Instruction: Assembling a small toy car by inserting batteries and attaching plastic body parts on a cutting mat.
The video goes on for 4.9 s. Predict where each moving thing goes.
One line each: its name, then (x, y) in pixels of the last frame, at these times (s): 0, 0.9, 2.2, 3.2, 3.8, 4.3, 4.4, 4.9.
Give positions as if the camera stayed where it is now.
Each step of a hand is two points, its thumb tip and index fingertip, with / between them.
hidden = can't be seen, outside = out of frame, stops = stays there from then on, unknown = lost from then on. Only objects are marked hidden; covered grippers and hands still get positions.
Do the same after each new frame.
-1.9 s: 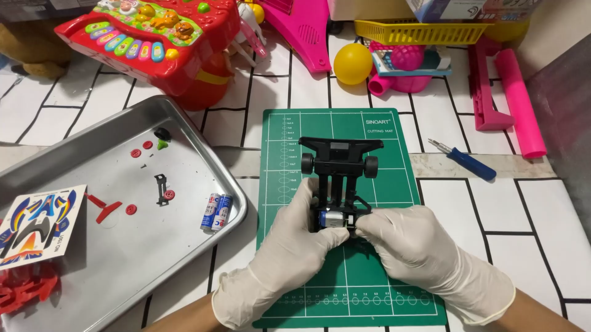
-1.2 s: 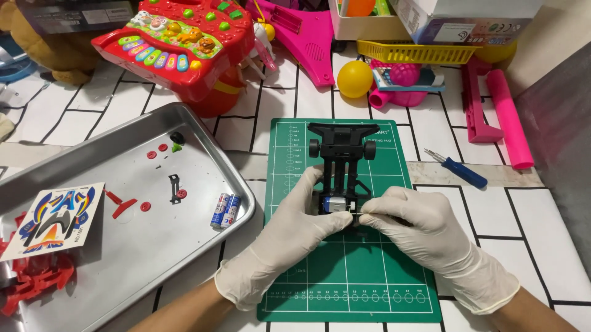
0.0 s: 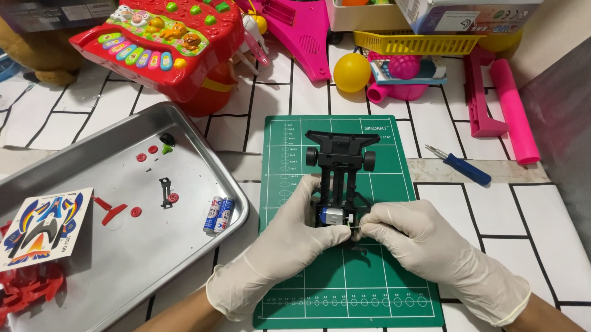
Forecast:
black toy car chassis with motor: (339, 181) (340, 179) (314, 168) (316, 168) (317, 169) (326, 175) (323, 173) (321, 171)
black wheel with metal axle: (363, 228) hidden (376, 204) (374, 206) (375, 206) (361, 216) (362, 215) (363, 210)
left hand: (353, 229)/(343, 189) (351, 227)/(345, 182) (336, 206)/(320, 169) (336, 208)/(321, 175) (336, 209)/(323, 174) (341, 216)/(330, 179) (340, 214)/(327, 183) (339, 212)/(325, 178)
right hand: (365, 227)/(361, 235) (364, 221)/(364, 220) (376, 210)/(368, 191) (373, 213)/(366, 193) (372, 214)/(364, 194) (362, 228)/(353, 206) (362, 225)/(355, 205) (361, 226)/(359, 198)

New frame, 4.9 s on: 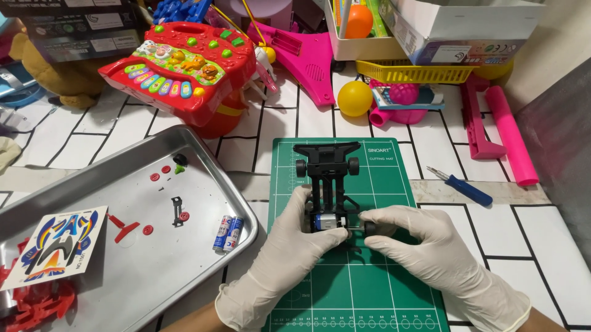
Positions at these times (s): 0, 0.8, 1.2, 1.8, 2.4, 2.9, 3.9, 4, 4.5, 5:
left hand: (346, 230)/(332, 197) (347, 234)/(338, 197) (347, 233)/(337, 197) (347, 234)/(338, 197) (348, 234)/(339, 196) (347, 236)/(339, 197) (316, 197)/(338, 193) (317, 197)/(339, 195) (320, 201)/(334, 205) (322, 205)/(333, 207)

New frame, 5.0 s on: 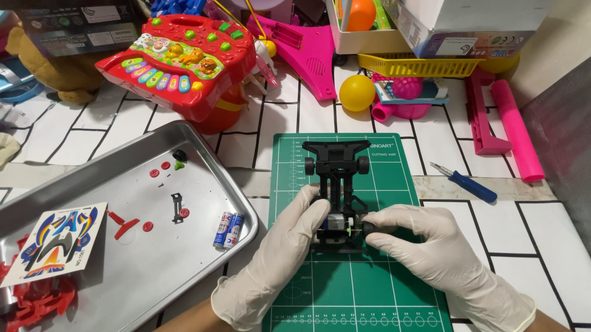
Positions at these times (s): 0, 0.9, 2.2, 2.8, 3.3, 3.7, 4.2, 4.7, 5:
black toy car chassis with motor: (336, 190) (340, 194) (342, 197) (341, 196) (350, 198) (363, 201) (375, 199) (379, 193) (379, 192)
black wheel with metal axle: (368, 229) (364, 235) (363, 238) (364, 237) (380, 235) hidden hidden hidden hidden
left hand: (323, 202)/(334, 203) (354, 236)/(346, 193) (355, 240)/(348, 198) (351, 227)/(348, 189) (358, 228)/(357, 196) (371, 239)/(365, 202) (368, 228)/(362, 193) (195, 174)/(190, 166) (183, 155)/(179, 152)
right hand: (369, 238)/(368, 222) (364, 247)/(364, 231) (362, 249)/(365, 236) (363, 250)/(368, 235) (388, 221)/(376, 186) (377, 226)/(361, 190) (377, 222)/(367, 186) (373, 223)/(371, 182) (374, 222)/(376, 175)

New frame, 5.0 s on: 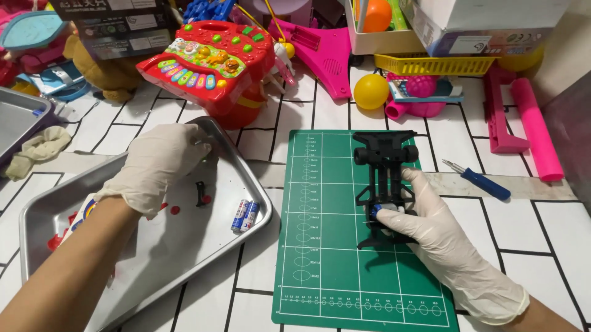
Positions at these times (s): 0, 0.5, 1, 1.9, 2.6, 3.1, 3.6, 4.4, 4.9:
black toy car chassis with motor: (385, 184) (384, 182) (399, 168) (397, 170) (396, 173) (392, 176) (397, 177) (397, 180) (395, 182)
black wheel with metal axle: hidden hidden hidden (421, 205) (420, 208) (416, 210) (419, 213) stops
small black wheel: hidden hidden (356, 193) (364, 203) (365, 208) (367, 212) (364, 210) (363, 212) (363, 216)
left hand: (206, 147)/(202, 144) (217, 166)/(223, 167) (355, 202)/(362, 186) (364, 212)/(365, 194) (368, 219)/(368, 197) (367, 218)/(372, 206) (369, 222)/(366, 204) (366, 222)/(368, 206) (366, 228)/(365, 210)
right hand: (378, 211)/(384, 168) (379, 206)/(382, 172) (388, 197)/(397, 153) (388, 197)/(401, 154) (387, 202)/(399, 158) (385, 202)/(391, 160) (385, 207)/(400, 163) (385, 212)/(404, 164) (383, 215)/(400, 167)

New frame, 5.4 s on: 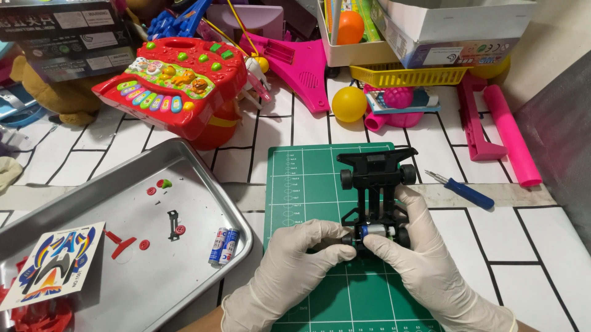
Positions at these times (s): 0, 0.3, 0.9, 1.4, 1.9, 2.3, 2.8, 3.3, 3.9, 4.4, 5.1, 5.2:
left hand: (353, 252)/(347, 235) (353, 257)/(346, 235) (353, 254)/(347, 242) (357, 261)/(340, 246) (354, 250)/(347, 247) (357, 257)/(343, 246) (357, 257)/(343, 247) (355, 254)/(346, 247) (349, 246)/(346, 246) stops

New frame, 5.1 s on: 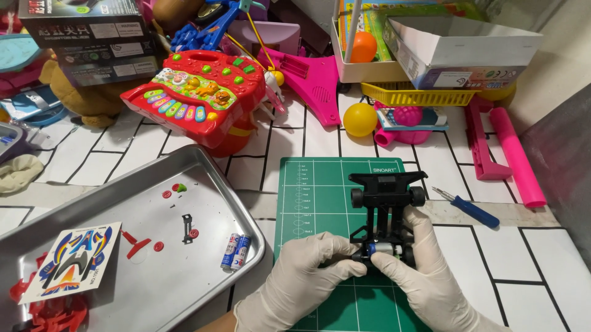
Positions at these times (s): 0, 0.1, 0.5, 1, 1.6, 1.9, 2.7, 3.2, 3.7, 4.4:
black toy car chassis with motor: (385, 221) (389, 221) (388, 216) (390, 217) (386, 217) (386, 217) (390, 210) (392, 212) (390, 212) (394, 205)
black wheel with metal axle: (409, 255) (412, 255) (410, 253) (412, 255) (412, 255) (412, 255) (414, 250) (416, 250) (415, 250) (416, 241)
small black wheel: (357, 256) (359, 257) (358, 252) (359, 252) (360, 258) (360, 259) (366, 250) (367, 252) (365, 252) (365, 241)
small black wheel: hidden hidden hidden (17, 331) (17, 331) (17, 331) hidden hidden (75, 285) (351, 233)
colorful sticker sheet: (73, 261) (73, 261) (73, 261) (73, 261) (73, 261) (73, 261) (73, 261) (72, 258) (61, 269) (61, 269)
red plastic car body: (53, 309) (53, 309) (53, 309) (53, 309) (53, 309) (53, 309) (53, 309) (50, 317) (61, 324) (61, 324)
left hand: (363, 272)/(352, 254) (365, 272)/(356, 251) (366, 268)/(351, 252) (367, 269)/(355, 253) (369, 282)/(351, 257) (371, 288)/(346, 261) (70, 313)/(79, 319) outside/(10, 329) (81, 305)/(76, 295) (356, 240)/(354, 215)
right hand: (374, 253)/(387, 206) (378, 252)/(393, 199) (378, 251)/(394, 200) (377, 252)/(398, 194) (367, 259)/(386, 197) (367, 260)/(381, 199) (368, 255)/(387, 196) (370, 256)/(390, 195) (368, 256)/(385, 197) (372, 241)/(385, 190)

